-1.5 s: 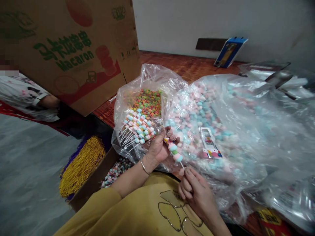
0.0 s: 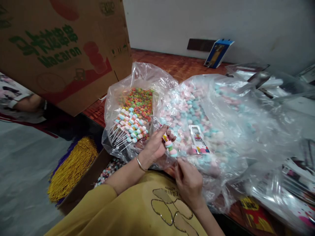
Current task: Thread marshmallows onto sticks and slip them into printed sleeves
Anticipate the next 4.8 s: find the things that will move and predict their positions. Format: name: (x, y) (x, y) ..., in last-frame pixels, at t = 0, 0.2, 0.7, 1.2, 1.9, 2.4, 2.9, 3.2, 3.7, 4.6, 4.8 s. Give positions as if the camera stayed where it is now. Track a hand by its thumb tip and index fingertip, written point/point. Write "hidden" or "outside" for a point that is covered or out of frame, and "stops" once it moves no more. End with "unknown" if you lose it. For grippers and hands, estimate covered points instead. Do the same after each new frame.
pastel marshmallow skewer: (170, 147) (173, 145) (177, 145) (176, 143) (176, 139) (176, 144) (175, 143) (174, 144) (174, 138) stops
clear printed sleeve: (164, 136) (167, 136) (172, 137) (170, 134) (174, 133) (173, 135) (172, 137) (170, 135) (171, 130) (172, 126) (172, 126)
left hand: (169, 124)/(168, 129) (173, 125)/(173, 131) (176, 126)/(174, 133) (177, 126)/(175, 126) (187, 135)/(185, 139) (185, 129)/(180, 133) (170, 119)/(174, 124) (167, 114)/(171, 120) (181, 123)/(180, 127) stops
right hand: (176, 164)/(174, 161) (176, 162)/(175, 161) (181, 160)/(178, 159) (181, 159)/(179, 153) (182, 155)/(179, 157) (179, 156)/(176, 157) (182, 160)/(178, 167) (181, 161)/(177, 168) (180, 156)/(177, 155) (184, 158)/(182, 160) (181, 163)/(178, 156)

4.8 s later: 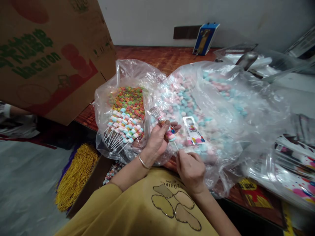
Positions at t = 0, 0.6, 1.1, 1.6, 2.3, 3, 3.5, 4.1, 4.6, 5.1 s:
pastel marshmallow skewer: (168, 132) (170, 132) (171, 131) (171, 126) (179, 126) (189, 148) (195, 150) (226, 168) (225, 164) (211, 150)
clear printed sleeve: (162, 122) (165, 121) (167, 123) (169, 120) (177, 123) (188, 144) (194, 146) (227, 166) (227, 162) (212, 148)
gold twist tie: hidden hidden hidden hidden hidden hidden hidden hidden (227, 183) (218, 170)
left hand: (172, 119)/(170, 123) (170, 122)/(174, 126) (171, 119)/(172, 117) (184, 130)/(183, 129) (189, 139)/(189, 140) (201, 165)/(196, 163) (204, 173)/(198, 167) (230, 184)/(224, 179) (226, 181)/(224, 180) (212, 165)/(206, 162)
right hand: (178, 157)/(173, 151) (179, 149)/(175, 157) (180, 151)/(177, 151) (181, 146)/(175, 146) (186, 147)/(181, 153) (194, 164)/(190, 170) (203, 171)/(194, 168) (233, 184)/(228, 182) (236, 191)/(233, 182) (235, 175)/(225, 167)

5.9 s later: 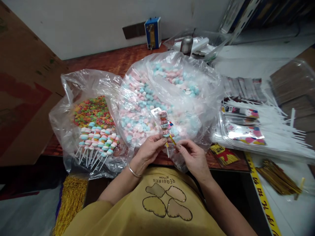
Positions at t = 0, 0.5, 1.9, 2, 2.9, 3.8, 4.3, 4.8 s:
pastel marshmallow skewer: (165, 127) (165, 126) (177, 124) (175, 123) (179, 124) (163, 158) (124, 184) hidden
clear printed sleeve: (164, 125) (165, 124) (178, 122) (176, 121) (180, 123) (162, 161) (126, 187) hidden
gold twist tie: (173, 140) (177, 133) (171, 136) (171, 137) (172, 134) hidden hidden hidden
left hand: (168, 139)/(170, 139) (170, 136)/(171, 137) (176, 134)/(171, 136) (176, 135)/(171, 137) (171, 135)/(174, 134) (163, 148)/(172, 154) (105, 164)/(114, 166) unknown
right hand: (177, 145)/(176, 147) (182, 141)/(179, 142) (172, 136)/(173, 138) (172, 135)/(175, 134) (172, 134)/(172, 137) (171, 145)/(171, 150) (117, 164)/(116, 165) (111, 210)/(114, 208)

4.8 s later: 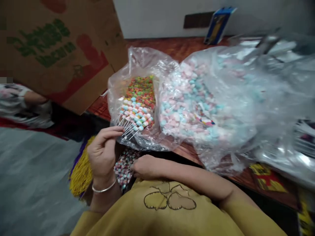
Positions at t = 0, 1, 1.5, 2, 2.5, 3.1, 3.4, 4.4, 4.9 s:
clear printed sleeve: (203, 116) (213, 111) (212, 115) (210, 117) (209, 117) (212, 114) (211, 122) (203, 126) (205, 124)
right hand: (134, 173)/(136, 173) (224, 121)/(220, 124) (236, 121)/(236, 121) (231, 124)/(225, 127) (227, 125)/(225, 129) (237, 121)/(232, 122) (222, 129)/(226, 120) (218, 134)/(221, 136) (210, 133)/(215, 126)

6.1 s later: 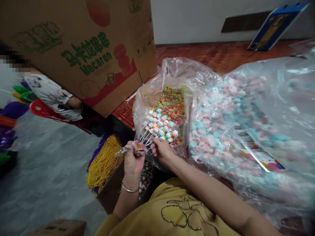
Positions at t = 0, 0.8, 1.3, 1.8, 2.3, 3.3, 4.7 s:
clear printed sleeve: (133, 148) (182, 140) (194, 141) (203, 146) (206, 147) (211, 147) (224, 143)
pastel marshmallow skewer: (165, 134) (216, 161) (234, 165) (253, 175) (259, 178) (252, 182) (266, 171)
left hand: (128, 144)/(133, 150) (181, 136)/(179, 142) (201, 140)/(188, 143) (213, 141)/(196, 142) (213, 140)/(198, 143) (224, 144)/(203, 148) (237, 137)/(216, 145)
right hand: (151, 136)/(152, 141) (249, 196)/(234, 181) (287, 211)/(269, 187) (302, 219)/outside (304, 227)/(301, 209) outside/(295, 223) (311, 216)/(306, 206)

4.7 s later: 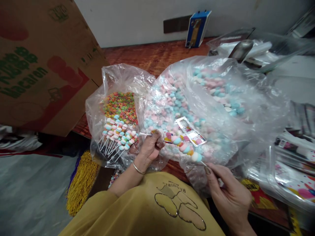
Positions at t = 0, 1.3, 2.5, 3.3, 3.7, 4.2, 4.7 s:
clear printed sleeve: (157, 136) (161, 137) (162, 133) (166, 121) (165, 122) (175, 126) (169, 125)
pastel marshmallow skewer: (187, 149) (191, 150) (184, 148) (177, 141) (176, 141) (180, 143) (178, 143)
left hand: (161, 130)/(156, 138) (162, 130)/(159, 136) (166, 125)/(166, 126) (181, 125)/(178, 129) (174, 121)/(171, 121) (180, 126)/(182, 130) (175, 120)/(173, 124)
right hand: (207, 171)/(203, 165) (211, 170)/(210, 166) (203, 174)/(201, 170) (186, 165)/(183, 162) (187, 161)/(183, 156) (186, 154)/(182, 160) (187, 155)/(183, 160)

